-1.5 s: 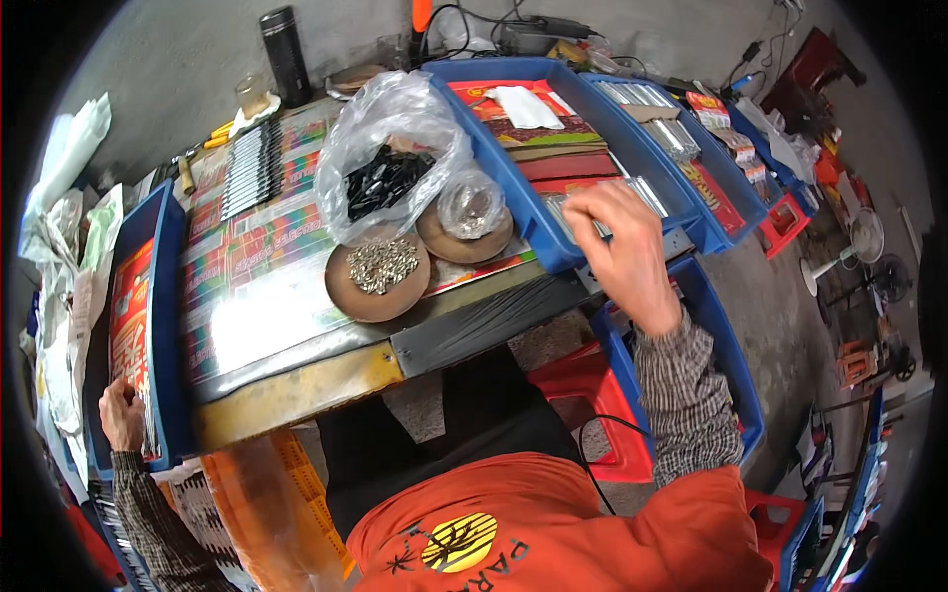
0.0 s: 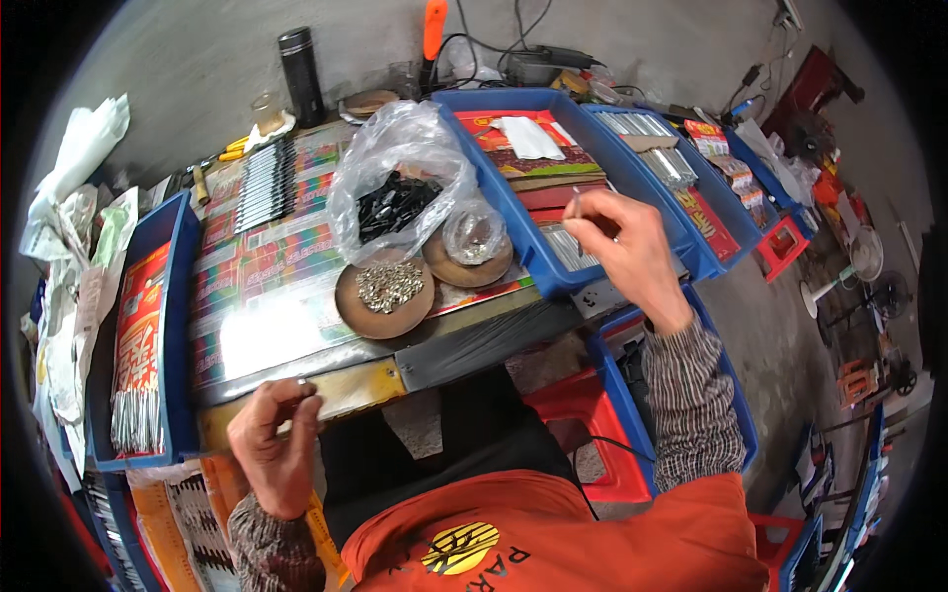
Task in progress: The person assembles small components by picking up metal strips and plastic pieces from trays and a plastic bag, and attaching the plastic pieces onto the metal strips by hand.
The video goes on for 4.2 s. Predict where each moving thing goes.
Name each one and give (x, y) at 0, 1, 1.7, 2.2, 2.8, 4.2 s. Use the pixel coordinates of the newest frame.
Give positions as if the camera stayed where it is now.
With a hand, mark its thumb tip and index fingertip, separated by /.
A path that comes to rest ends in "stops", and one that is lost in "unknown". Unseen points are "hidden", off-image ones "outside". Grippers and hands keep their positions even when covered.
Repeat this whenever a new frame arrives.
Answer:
silver metal strip: (302, 386) (413, 427) (415, 425) (417, 424) (431, 447) (383, 404)
flat silver metal strip: (578, 216) (427, 429) (426, 429) (425, 427) (438, 446) (388, 400)
left hand: (308, 401)/(304, 398) (410, 426)/(414, 416) (413, 427)/(420, 415) (414, 424)/(422, 413) (433, 457)/(438, 455) (383, 411)/(377, 399)
right hand: (571, 223)/(574, 217) (425, 443)/(398, 398) (424, 443)/(397, 398) (426, 436)/(394, 393) (436, 446)/(425, 437) (430, 205)/(427, 199)

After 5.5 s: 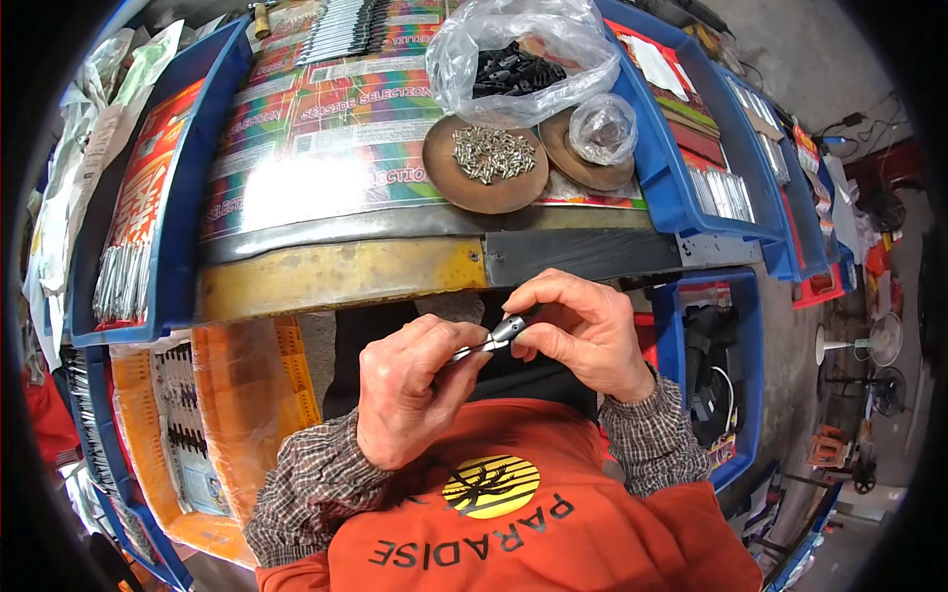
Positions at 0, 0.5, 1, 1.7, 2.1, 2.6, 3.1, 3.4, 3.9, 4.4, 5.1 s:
black plastic piece: (508, 329) (503, 352) (501, 367) (496, 390) (497, 389) (493, 384) (492, 361) (464, 335) (449, 328) (451, 332) (459, 336)
left hand: (477, 357)/(479, 338) (479, 373)/(483, 353) (475, 384)/(481, 368) (479, 403)/(477, 389) (478, 402)/(479, 387) (476, 398)/(476, 381) (468, 376)/(469, 360) (443, 347)/(443, 334) (429, 347)/(424, 328) (432, 347)/(428, 333) (438, 350)/(437, 336)
right hand: (520, 333)/(509, 304) (511, 353)/(500, 332) (502, 375)/(495, 353) (499, 392)/(493, 379) (497, 395)/(491, 382) (495, 388)/(489, 375) (503, 365)/(498, 333) (527, 237)/(532, 207) (499, 226)/(519, 178) (496, 224)/(510, 192) (496, 281)/(505, 268)

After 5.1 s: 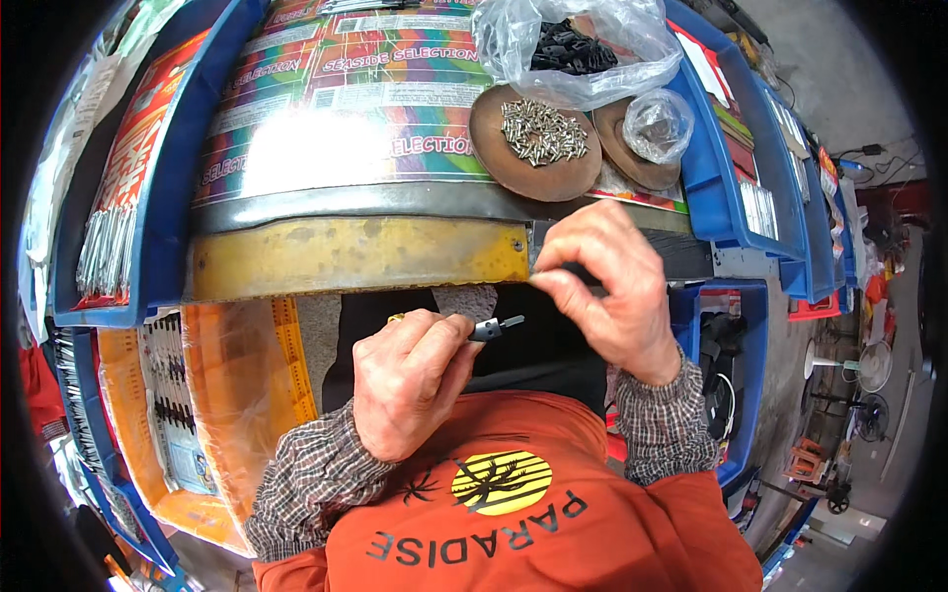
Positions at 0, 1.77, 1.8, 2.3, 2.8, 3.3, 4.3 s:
black plastic piece: (489, 329) (508, 351) (508, 351) (520, 329) (479, 312) (482, 315) (493, 336)
small metal rivet: (530, 277) (509, 342) (509, 344) hidden hidden hidden hidden
left hand: (462, 342)/(465, 328) (479, 363)/(492, 343) (479, 362)/(493, 342) (479, 349)/(493, 328) (449, 331)/(455, 313) (450, 333)/(455, 315) (475, 351)/(476, 335)
right hand: (539, 274)/(552, 262) (524, 356)/(525, 331) (524, 358)/(524, 331) (546, 305)/(556, 281) (528, 211)/(544, 160) (530, 207)/(543, 174) (508, 336)/(517, 323)

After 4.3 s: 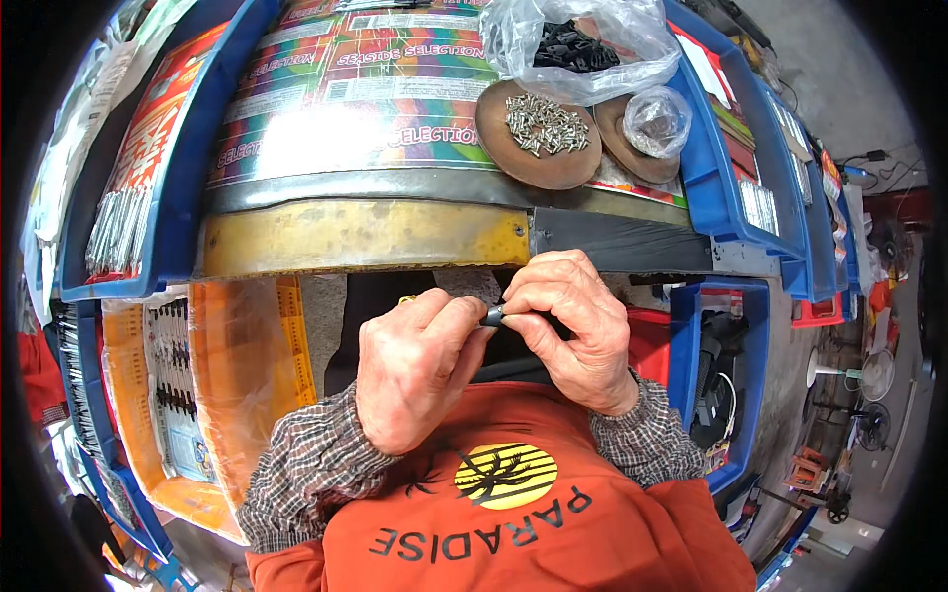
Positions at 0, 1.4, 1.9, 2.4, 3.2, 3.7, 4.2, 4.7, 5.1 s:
black plastic piece: (493, 315) (397, 16) (402, 13) (413, 10) stops
left hand: (476, 334)/(477, 316) (368, 32)/(376, 19) (378, 19)/(388, 11) (383, 25)/(391, 14) (155, 188)/(150, 191) (163, 214)/(158, 209) (133, 214)/(129, 212) (124, 199)/(122, 193) (121, 188)/(124, 180)
right hand: (509, 319)/(518, 304) (550, 243)/(559, 221) (544, 250)/(553, 225) (544, 244)/(551, 222) unknown

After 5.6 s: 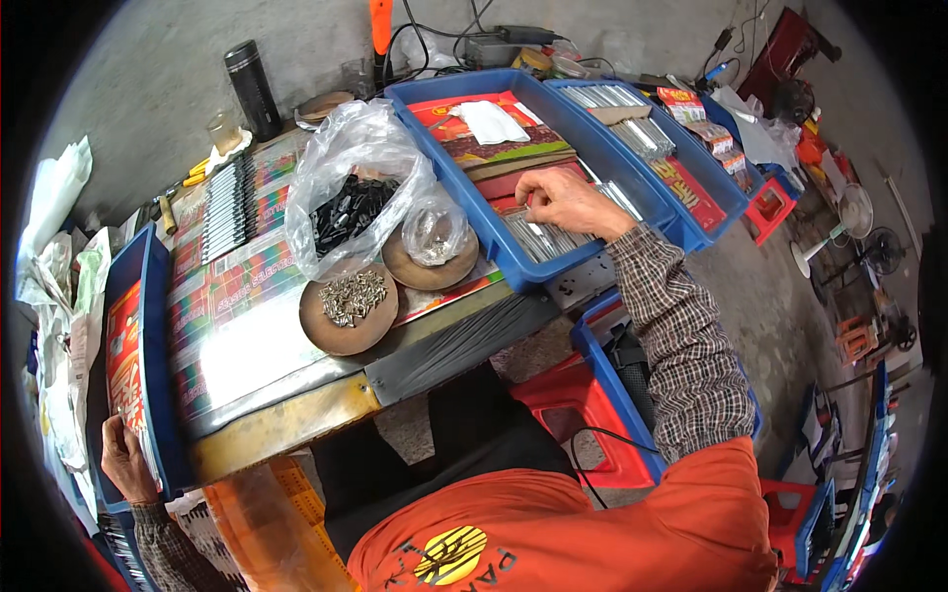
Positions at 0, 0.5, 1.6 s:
silver metal strip: hidden (178, 427) (371, 448)
flat silver metal strip: (530, 206) (550, 198) (387, 447)
left hand: (121, 426)/(120, 420) (179, 442)/(183, 429) (369, 449)/(371, 436)
right hand: (530, 218)/(527, 205) (540, 212)/(554, 209) (386, 461)/(359, 416)

